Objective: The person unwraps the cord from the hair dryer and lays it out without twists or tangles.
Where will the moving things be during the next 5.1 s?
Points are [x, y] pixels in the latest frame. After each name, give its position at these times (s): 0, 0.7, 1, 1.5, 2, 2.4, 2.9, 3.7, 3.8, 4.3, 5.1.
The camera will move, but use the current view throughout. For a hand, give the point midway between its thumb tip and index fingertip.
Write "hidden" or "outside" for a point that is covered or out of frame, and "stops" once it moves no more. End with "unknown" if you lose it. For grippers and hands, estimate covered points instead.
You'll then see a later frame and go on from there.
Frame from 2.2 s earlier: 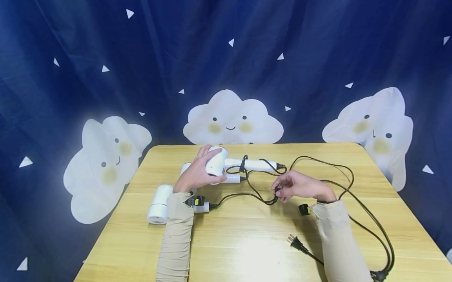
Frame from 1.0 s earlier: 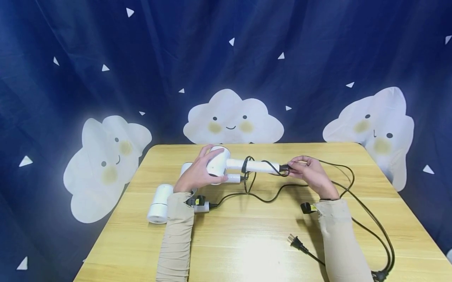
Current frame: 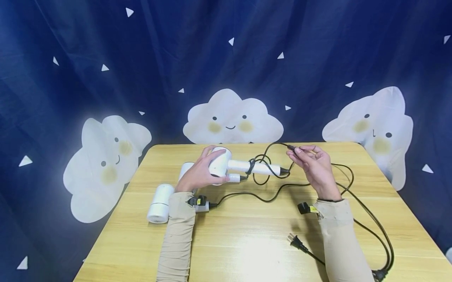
black power cord with plug: [292, 149] [292, 145] [290, 149] [281, 161] [272, 169] [267, 175] [266, 178] [274, 174] [276, 172] [282, 158] [286, 149]
right hand: [298, 150] [295, 151] [292, 156] [287, 168] [277, 171] [266, 177] [262, 181] [273, 173] [275, 171] [282, 160] [285, 150]

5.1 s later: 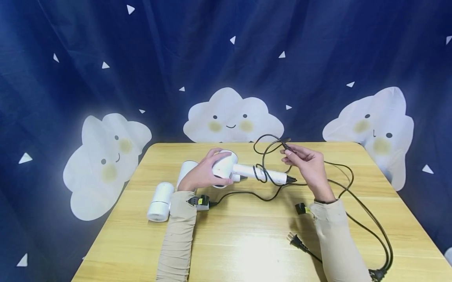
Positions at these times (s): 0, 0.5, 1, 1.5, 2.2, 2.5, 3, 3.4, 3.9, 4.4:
white hair dryer: [235, 169] [235, 168] [232, 165] [229, 160] [228, 158] [228, 157] [229, 159] [232, 162] [235, 166] [238, 170]
black power cord with plug: [287, 148] [281, 155] [270, 177] [268, 185] [270, 179] [271, 176] [275, 170] [283, 161] [286, 156] [289, 148]
left hand: [231, 168] [230, 167] [227, 164] [223, 159] [222, 157] [222, 157] [223, 159] [225, 161] [229, 165] [234, 169]
right hand: [285, 149] [277, 155] [267, 181] [267, 187] [269, 181] [271, 175] [276, 171] [284, 165] [289, 157] [292, 151]

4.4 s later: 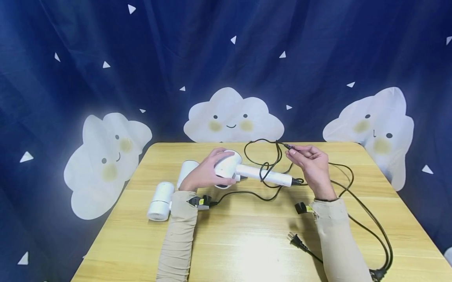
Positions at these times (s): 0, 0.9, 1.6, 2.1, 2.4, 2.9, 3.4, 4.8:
white hair dryer: [238, 170] [237, 171] [234, 167] [228, 157] [226, 156] [225, 155] [227, 156] [232, 168]
black power cord with plug: [290, 148] [290, 147] [280, 167] [266, 168] [265, 171] [264, 178] [266, 178] [278, 160]
left hand: [234, 168] [233, 169] [230, 165] [223, 157] [219, 155] [219, 155] [220, 156] [226, 165]
right hand: [292, 150] [294, 152] [286, 171] [271, 170] [264, 172] [264, 177] [263, 179] [279, 160]

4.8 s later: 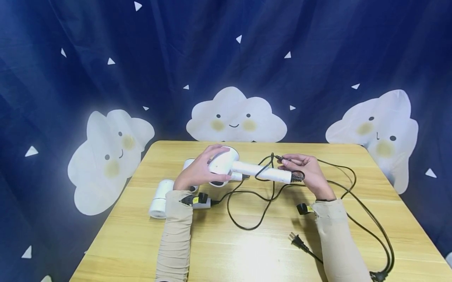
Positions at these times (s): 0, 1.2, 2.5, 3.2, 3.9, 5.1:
white hair dryer: [234, 167] [227, 161] [215, 145] [220, 147] [213, 186] [188, 228]
black power cord with plug: [281, 160] [305, 145] [291, 168] [272, 181] [319, 161] [439, 128]
left hand: [229, 164] [220, 159] [207, 147] [212, 149] [203, 188] [179, 228]
right hand: [281, 160] [305, 144] [286, 169] [265, 184] [308, 160] [446, 134]

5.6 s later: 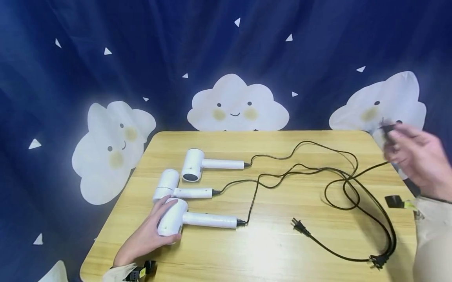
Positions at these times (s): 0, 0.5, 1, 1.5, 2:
black power cord with plug: [390, 132] [283, 200] [249, 250] stops
left hand: [178, 219] [175, 217] [176, 217] [175, 218] [170, 215]
right hand: [390, 131] [278, 203] [251, 256] [247, 255] [259, 219]

